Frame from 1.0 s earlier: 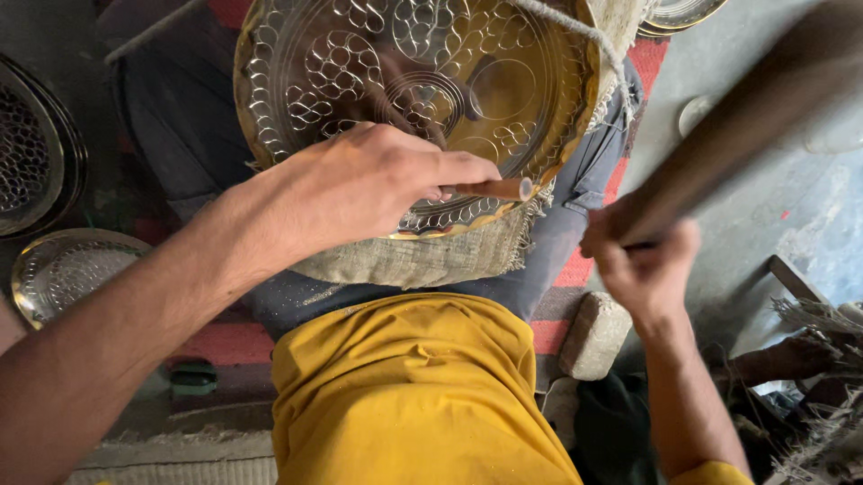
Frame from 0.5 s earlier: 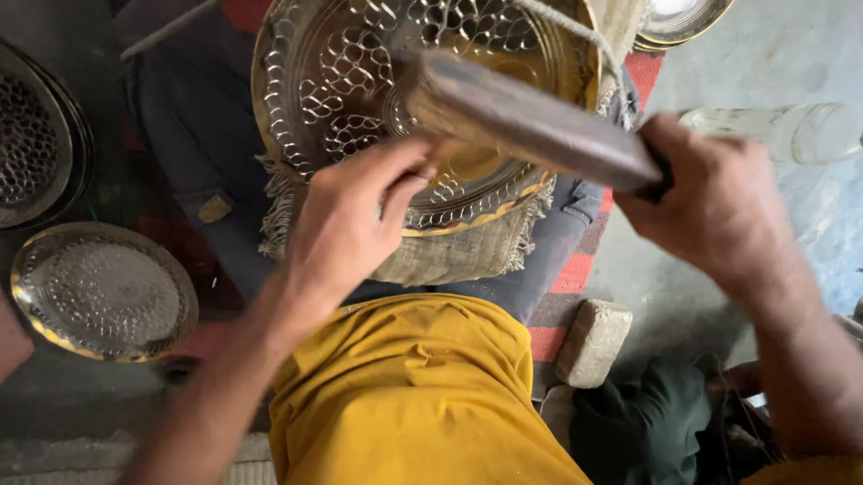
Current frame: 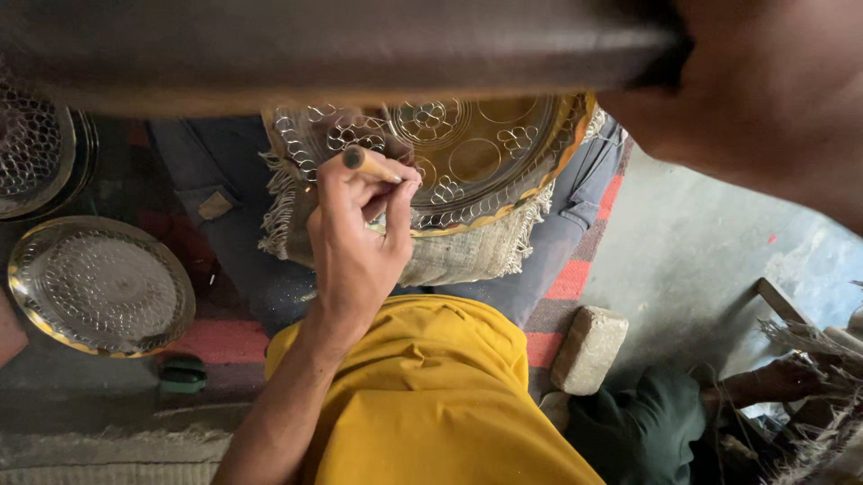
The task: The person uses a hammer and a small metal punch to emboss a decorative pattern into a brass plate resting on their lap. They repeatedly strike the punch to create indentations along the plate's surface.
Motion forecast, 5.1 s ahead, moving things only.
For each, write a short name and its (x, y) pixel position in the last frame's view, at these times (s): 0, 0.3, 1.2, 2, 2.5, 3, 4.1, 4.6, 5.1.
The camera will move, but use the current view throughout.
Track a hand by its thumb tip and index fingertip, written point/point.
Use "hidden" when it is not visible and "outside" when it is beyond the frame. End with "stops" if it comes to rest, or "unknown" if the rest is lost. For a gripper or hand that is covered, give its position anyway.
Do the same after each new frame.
dark wooden mallet stick: (351, 47) (396, 39) (558, 203) (725, 253) (545, 142) (492, 66) (435, 108) (553, 71) (725, 213)
small punch with wooden handle: (376, 167) (385, 161) (499, 209) (514, 209) (478, 171) (434, 144) (390, 167) (477, 157) (504, 162)
left hand: (410, 181)/(375, 153) (412, 179)/(389, 157) (427, 190)/(504, 187) (431, 177)/(524, 188) (438, 185)/(479, 156) (428, 180)/(430, 133) (420, 174)/(391, 162) (454, 181)/(475, 140) (467, 173)/(513, 146)
right hand: (586, 99)/(576, 29) (567, 110)/(550, 32) (571, 240)/(592, 249) (580, 245)/(588, 252) (610, 192)/(626, 185) (617, 123)/(648, 98) (572, 84)/(549, 24) (632, 153)/(666, 135) (582, 227)/(594, 231)

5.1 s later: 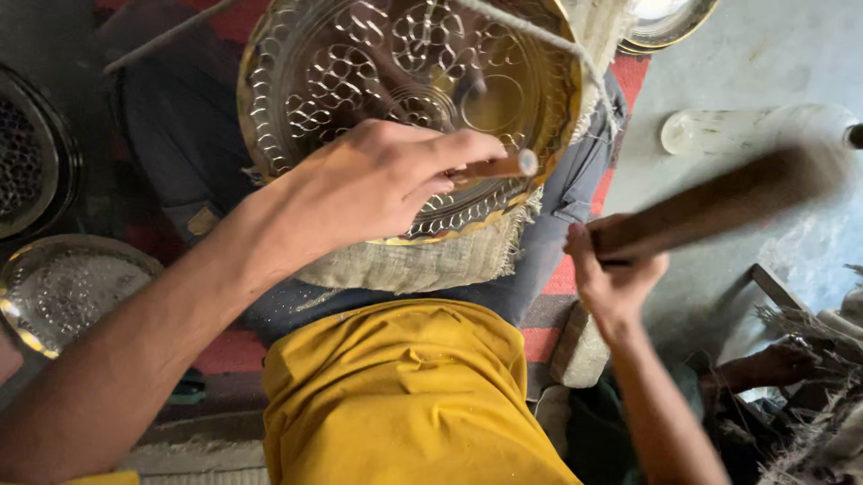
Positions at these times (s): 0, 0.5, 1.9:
dark wooden mallet stick: (715, 205) (735, 220) (377, 109)
small punch with wooden handle: (492, 167) (509, 197) (360, 186)
left hand: (456, 179)/(500, 151) (424, 170)/(509, 172) (406, 189)/(368, 182)
right hand: (574, 223)/(587, 227) (603, 214)/(614, 223) (558, 75)/outside

